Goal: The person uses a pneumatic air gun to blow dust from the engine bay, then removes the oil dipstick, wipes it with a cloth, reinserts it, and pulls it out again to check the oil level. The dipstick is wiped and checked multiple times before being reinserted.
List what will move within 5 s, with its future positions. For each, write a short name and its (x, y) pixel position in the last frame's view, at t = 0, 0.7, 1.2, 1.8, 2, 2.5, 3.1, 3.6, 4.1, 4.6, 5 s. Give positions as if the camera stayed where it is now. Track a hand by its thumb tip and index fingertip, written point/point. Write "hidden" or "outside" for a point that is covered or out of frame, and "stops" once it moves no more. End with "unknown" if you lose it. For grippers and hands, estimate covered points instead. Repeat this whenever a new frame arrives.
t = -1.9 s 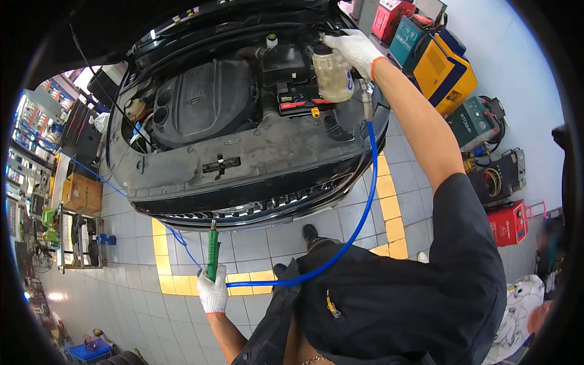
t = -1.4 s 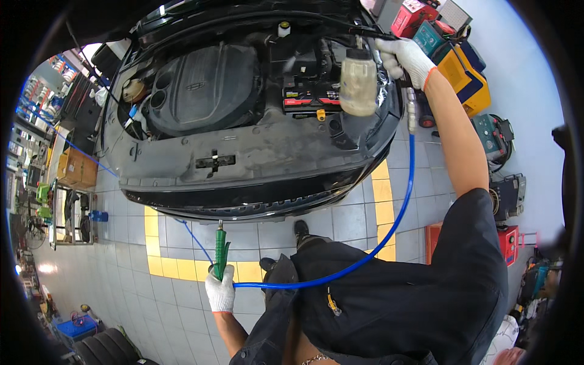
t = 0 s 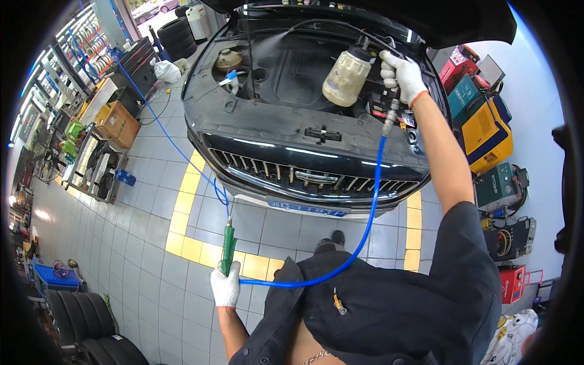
pneumatic spray gun with plastic bottle: (350, 71) (296, 108) (276, 243) (298, 273) (355, 229) (161, 137) (172, 63) (189, 48) (177, 40) (205, 34) (191, 26)
green air blow gun: (228, 250) (179, 230) (174, 250) (186, 273) (181, 282) (145, 239) (126, 184) (135, 144) (135, 126) (129, 127) (139, 117)
blue air hose: (351, 259) (272, 267) (210, 349) outside outside (171, 294) (135, 189) (147, 129) (134, 125) (144, 121) (141, 116)
left hand: (236, 263)/(236, 270) (181, 244)/(179, 250) (172, 262)/(170, 265) (184, 285)/(182, 286) (180, 295)/(179, 297) (147, 250)/(149, 253) (127, 194)/(127, 197) (133, 150)/(132, 154) (131, 133)/(130, 136) (127, 134)/(126, 137) (134, 124)/(134, 128)
right hand: (383, 51)/(388, 61) (321, 94)/(320, 96) (313, 267)/(318, 260) (345, 299)/(345, 295) (341, 240)/(345, 241) (164, 104)/(164, 110) (177, 33)/(176, 37) (194, 34)/(195, 36) (182, 30)/(182, 31) (206, 18)/(209, 21) (197, 12)/(198, 15)

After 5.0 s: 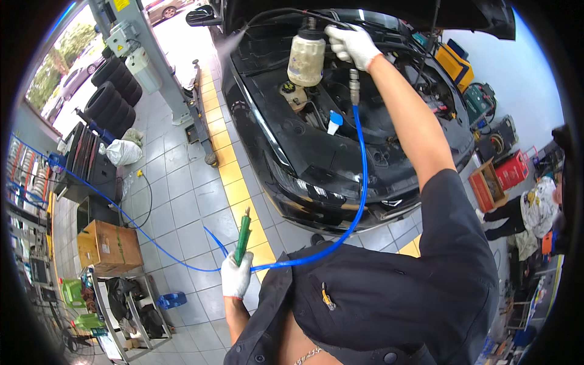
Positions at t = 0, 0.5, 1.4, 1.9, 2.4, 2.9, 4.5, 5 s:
pneumatic spray gun with plastic bottle: (308, 53) (306, 75) (410, 176) (487, 198) (465, 123) (438, 68) (464, 112) (463, 159)
green air blow gun: (243, 239) (224, 250) (249, 264) (339, 277) (377, 238) (425, 187) (395, 294) (280, 243)
blue air hose: (345, 237) (329, 244) (383, 314) (446, 299) (467, 230) (479, 162) (434, 261) (337, 289)
left hand: (249, 254)/(248, 258) (231, 263)/(232, 267) (254, 279)/(251, 282) (343, 290)/(335, 294) (384, 249)/(380, 255) (434, 194)/(430, 198) (406, 293)/(400, 299) (285, 262)/(278, 263)
right hand: (325, 30)/(328, 35) (307, 49)/(310, 54) (435, 152)/(436, 157) (488, 193)/(487, 191) (469, 119)/(468, 118) (447, 62)/(446, 63) (461, 80)/(456, 81) (502, 110)/(481, 95)

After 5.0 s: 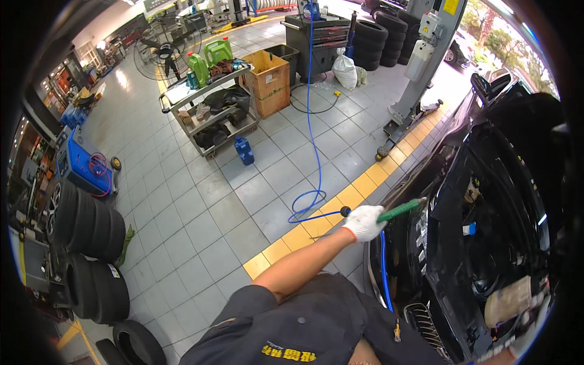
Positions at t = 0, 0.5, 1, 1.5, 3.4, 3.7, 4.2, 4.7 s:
pneumatic spray gun with plastic bottle: (511, 300) (379, 73) (276, 49) (281, 29) (285, 10) hidden hidden hidden
green air blow gun: (398, 211) (277, 72) (274, 51) (280, 31) (308, 5) outside (308, 15) (341, 63)
blue air hose: (384, 269) (324, 116) (271, 42) (303, 35) (333, 32) (323, 33) (336, 50) (333, 49)
left hand: (383, 221)/(377, 217) (273, 78)/(272, 77) (264, 53)/(265, 52) (271, 31)/(276, 29) (302, 4)/(303, 6) outside (333, 26)/(333, 27) (339, 59)/(337, 60)

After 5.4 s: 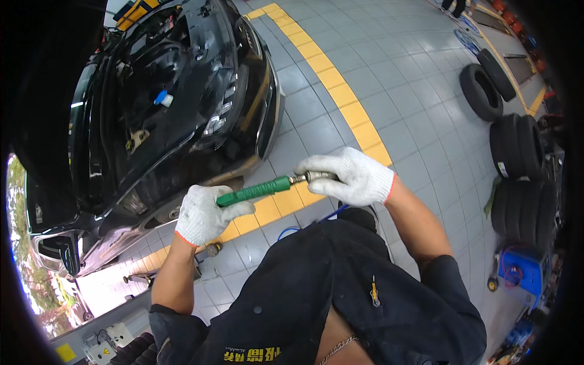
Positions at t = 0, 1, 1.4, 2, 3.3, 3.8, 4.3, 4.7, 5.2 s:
green air blow gun: (253, 192) outside outside outside outside (147, 11) (141, 3) outside outside
blue air hose: (333, 214) outside outside outside outside outside outside outside outside
left hand: (258, 206)/(232, 204) outside outside (285, 15)/(288, 22) outside outside outside outside outside
right hand: (315, 183)/(307, 169) outside outside outside outside (150, 8)/(142, 16) (143, 4)/(137, 10) outside outside

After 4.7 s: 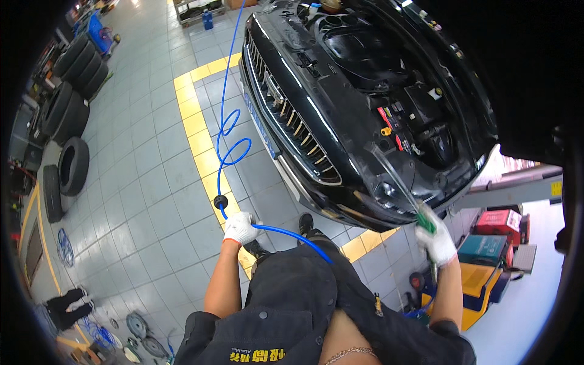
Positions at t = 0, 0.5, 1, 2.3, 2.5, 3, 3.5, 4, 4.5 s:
green air blow gun: (425, 222) (359, 113) (309, 48) (311, 49) (336, 59) (373, 59) (369, 29) (348, 17) (356, 17)
blue air hose: (310, 245) (310, 277) (268, 193) (203, 51) (219, 54) (261, 61) (268, 58) (274, 54) (269, 54)
left hand: (260, 225)/(251, 226) (190, 244)/(181, 248) (161, 199)/(153, 204) (213, 31)/(208, 29) (225, 26)/(219, 23) (232, 31)/(222, 29) (234, 29)/(222, 28) (227, 34)/(215, 34) (232, 35)/(220, 35)
right hand: (421, 231)/(420, 205) (346, 121)/(351, 99) (297, 52)/(303, 40) (307, 44)/(325, 50) (329, 55)/(346, 60) (375, 57)/(385, 58) (354, 30)/(360, 26) (348, 17)/(351, 13) (348, 22)/(348, 16)

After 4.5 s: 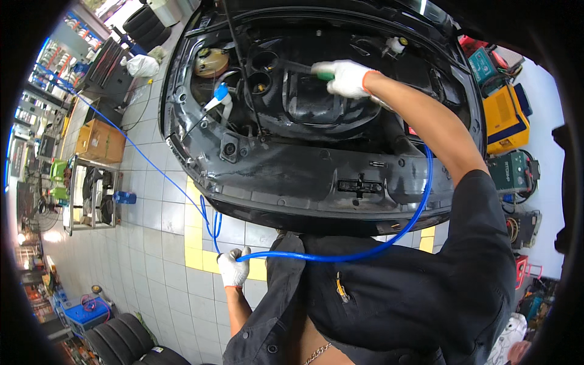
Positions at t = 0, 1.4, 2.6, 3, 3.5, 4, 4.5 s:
green air blow gun: (326, 76) (372, 87) (407, 33) (331, 6) (249, 19) (288, 24) (337, 36)
blue air hose: (370, 253) (356, 266) (410, 200) (373, 193) (339, 206) (377, 204) (407, 204)
left hand: (247, 249)/(241, 263) (233, 224)/(227, 228) (283, 240)/(271, 258) (261, 262)/(256, 278) (233, 249)/(227, 267) (242, 242)/(230, 243) (277, 227)/(267, 241)
right hand: (332, 95)/(309, 80) (364, 101)/(361, 82) (402, 20)/(402, 23) outside/(317, 0) (233, 21)/(229, 16) (384, 25)/(384, 28) (345, 40)/(327, 27)

